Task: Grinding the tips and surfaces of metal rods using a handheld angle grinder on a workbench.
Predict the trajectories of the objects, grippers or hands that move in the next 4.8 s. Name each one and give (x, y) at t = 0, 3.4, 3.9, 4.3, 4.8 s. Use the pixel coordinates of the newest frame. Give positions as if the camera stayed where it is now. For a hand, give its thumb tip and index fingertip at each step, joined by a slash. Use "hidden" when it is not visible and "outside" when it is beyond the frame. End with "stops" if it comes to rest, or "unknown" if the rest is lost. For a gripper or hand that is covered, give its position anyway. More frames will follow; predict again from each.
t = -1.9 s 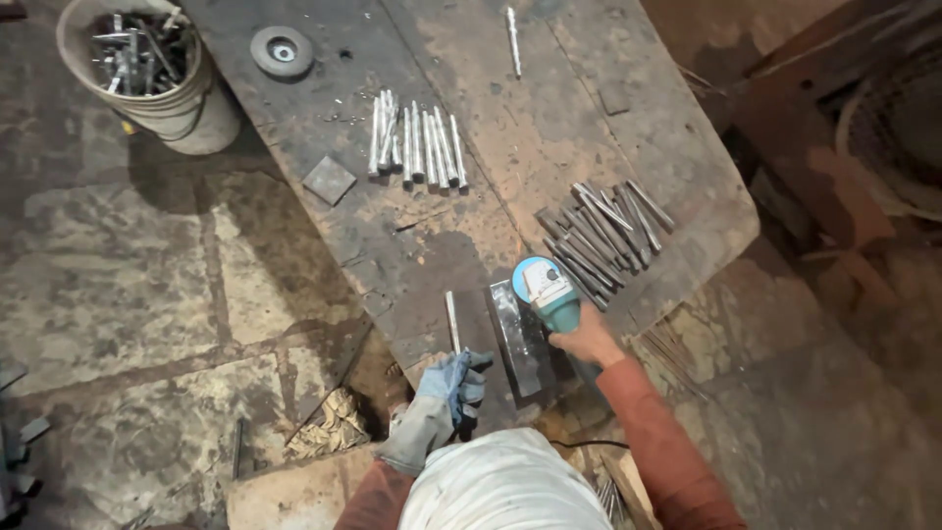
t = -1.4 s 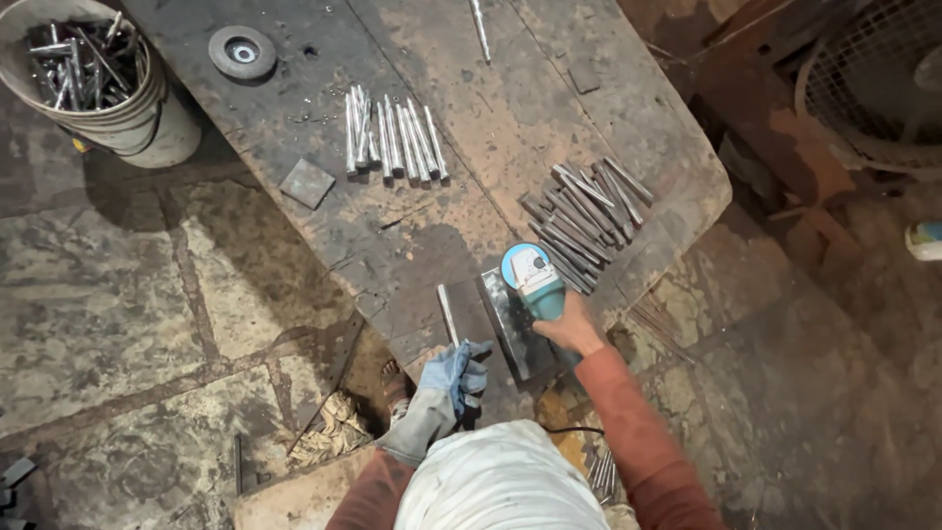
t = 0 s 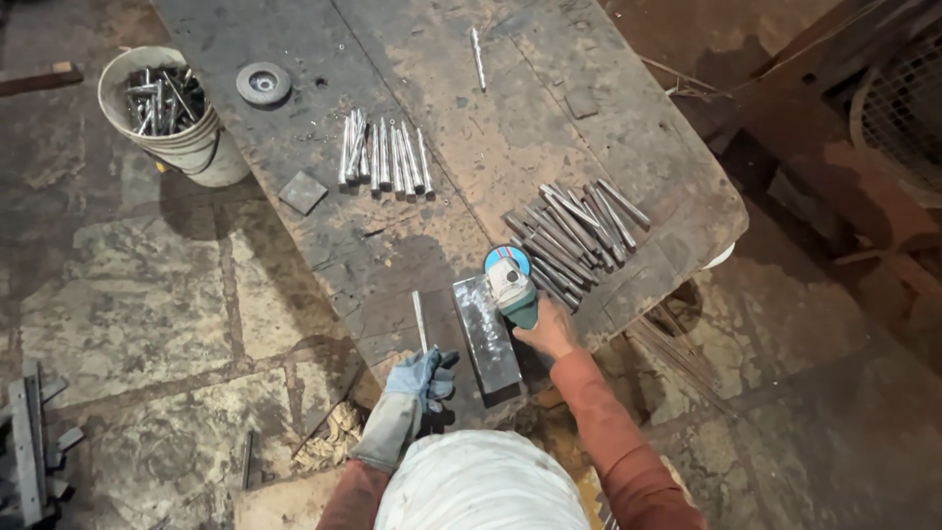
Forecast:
teal angle grinder with blue disc: (520, 305) (543, 313) stops
steel rod: (421, 325) (445, 323) (446, 327) (452, 325) (460, 322)
left hand: (441, 351)/(456, 356) (447, 341)/(456, 353) (456, 351)/(459, 354) (464, 358)/(461, 371) (467, 365)/(465, 387)

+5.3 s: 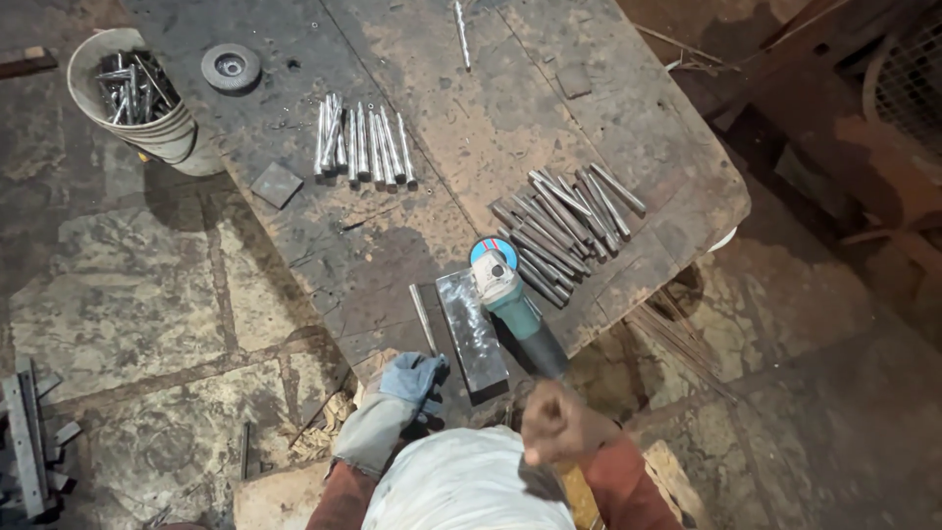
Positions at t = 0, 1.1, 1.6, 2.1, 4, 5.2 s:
teal angle grinder with blue disc: (514, 306) (514, 306) (514, 306) (514, 306) (514, 306) (503, 287)
right hand: (531, 462)/(569, 425) (496, 418)/(517, 366) unknown

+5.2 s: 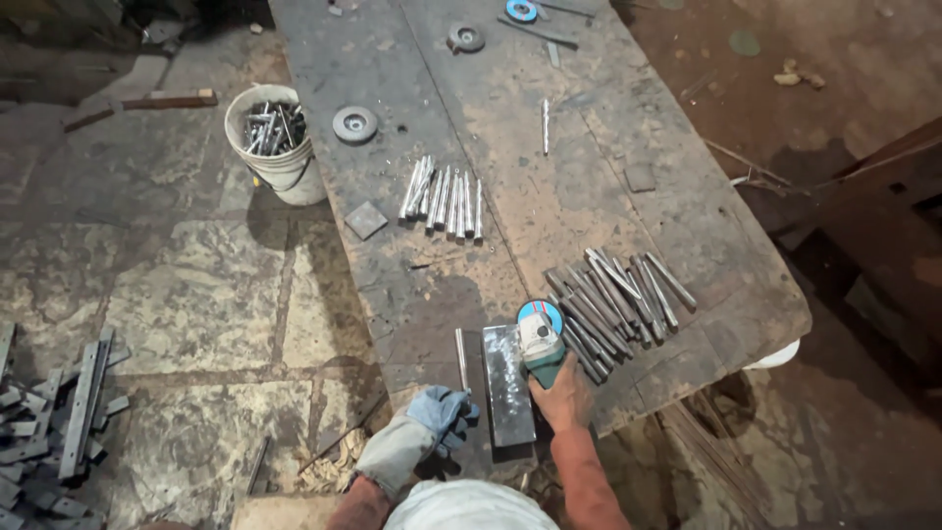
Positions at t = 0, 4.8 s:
left hand: (463, 432)/(463, 443) (474, 475)/(479, 460)
right hand: (531, 377)/(568, 354) (511, 439)/(522, 430)

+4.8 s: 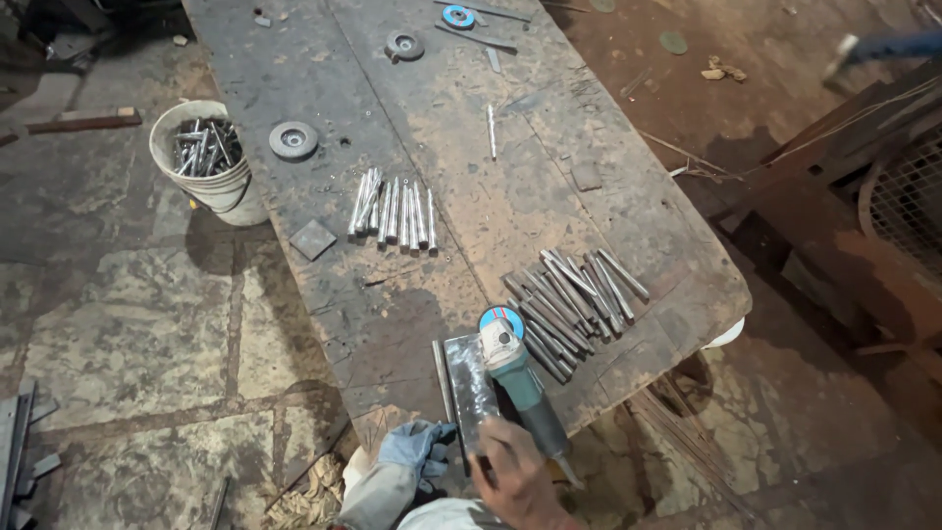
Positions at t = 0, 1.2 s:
left hand: (446, 495)/(451, 479) outside
right hand: (478, 452)/(488, 442) (434, 509)/(410, 480)

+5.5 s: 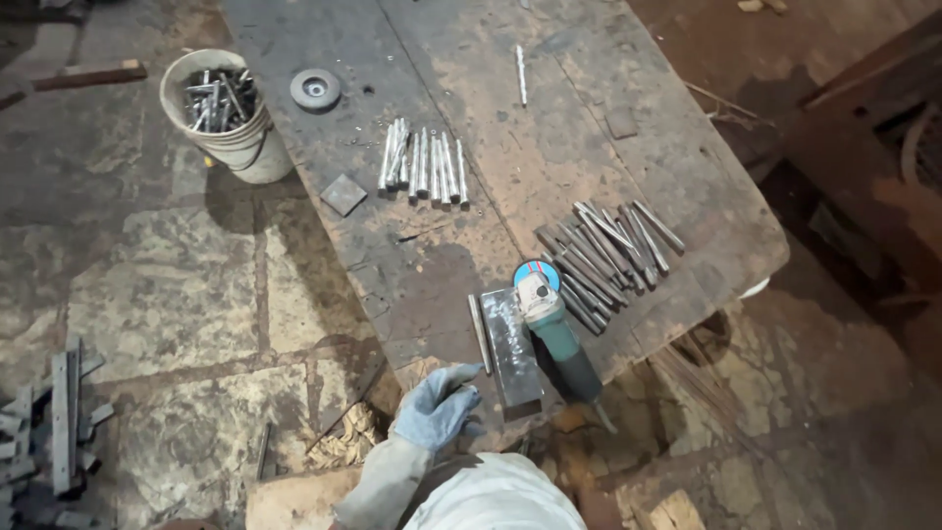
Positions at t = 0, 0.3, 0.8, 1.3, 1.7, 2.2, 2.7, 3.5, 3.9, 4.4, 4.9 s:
teal angle grinder with blue disc: (552, 331) (552, 331) (557, 325) (551, 330) (610, 344) (616, 364) (610, 368) (614, 371) (638, 409) (625, 419) (620, 411)
steel rod: (480, 334) (480, 334) (480, 334) (480, 334) (480, 334) (480, 334) (480, 334) (480, 334) (480, 334) (449, 353) (431, 344)
left hand: (471, 396)/(474, 377) (463, 396)/(465, 395) (451, 403)/(455, 402) (480, 406)/(484, 404) (596, 445)/(582, 389) (622, 450)/(598, 422) (621, 453)/(586, 413) (607, 454)/(596, 427) (473, 372)/(429, 335) (449, 359)/(420, 345) (423, 348)/(417, 353)
right hand: (561, 506)/(570, 499) (553, 421)/(564, 428) (544, 336)/(584, 316) (543, 348)/(569, 322) (586, 351)/(591, 338) (606, 362)/(653, 334) (609, 359)/(625, 332) (594, 393)/(593, 363) (610, 424)/(619, 397) (599, 436)/(606, 407) (597, 431)/(601, 408)

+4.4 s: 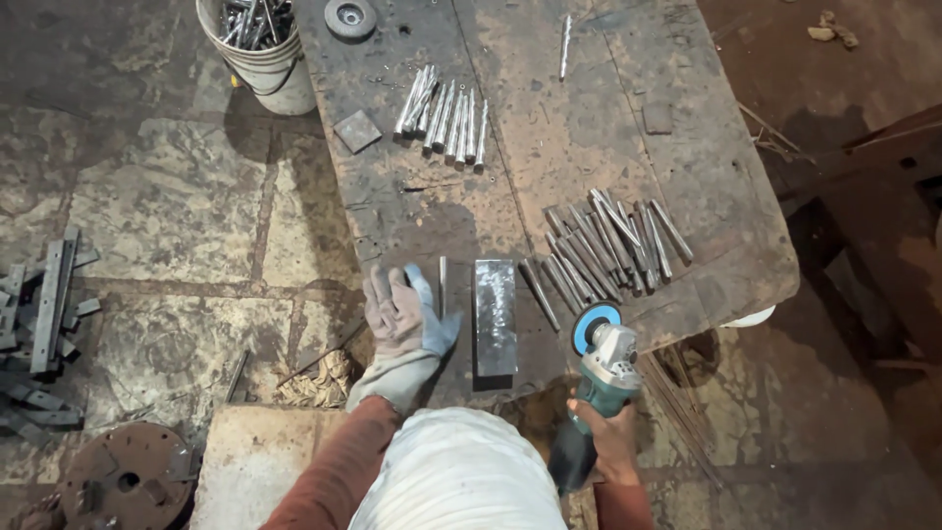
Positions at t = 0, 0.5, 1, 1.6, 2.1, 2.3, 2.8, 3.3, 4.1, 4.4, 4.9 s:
teal angle grinder with blue disc: (602, 392) (598, 385) (585, 386) (570, 356) (567, 347) (572, 349) (576, 344) (559, 346) (542, 353) (565, 341) (573, 335)
steel rod: (443, 296) (427, 284) (479, 323) (491, 319) (490, 327) (496, 336) (499, 338) (494, 352) (490, 356) (503, 345) (507, 343)
left hand: (442, 300)/(416, 281) (419, 283)/(412, 289) (461, 334)/(471, 323) (471, 330)/(471, 339) (471, 343)/(473, 345) (480, 342)/(481, 347) (489, 346)/(489, 356) (494, 357)/(492, 360) (493, 361)/(495, 365) stops
right hand: (572, 404)/(585, 379) (571, 399)/(580, 380) (562, 400)/(568, 392) (550, 378)/(562, 368) (548, 367)/(560, 362) (553, 370)/(564, 363) (560, 369)/(571, 364) (549, 375)/(566, 358) (542, 377)/(561, 359) (555, 368)/(575, 355) (561, 362)/(585, 347)

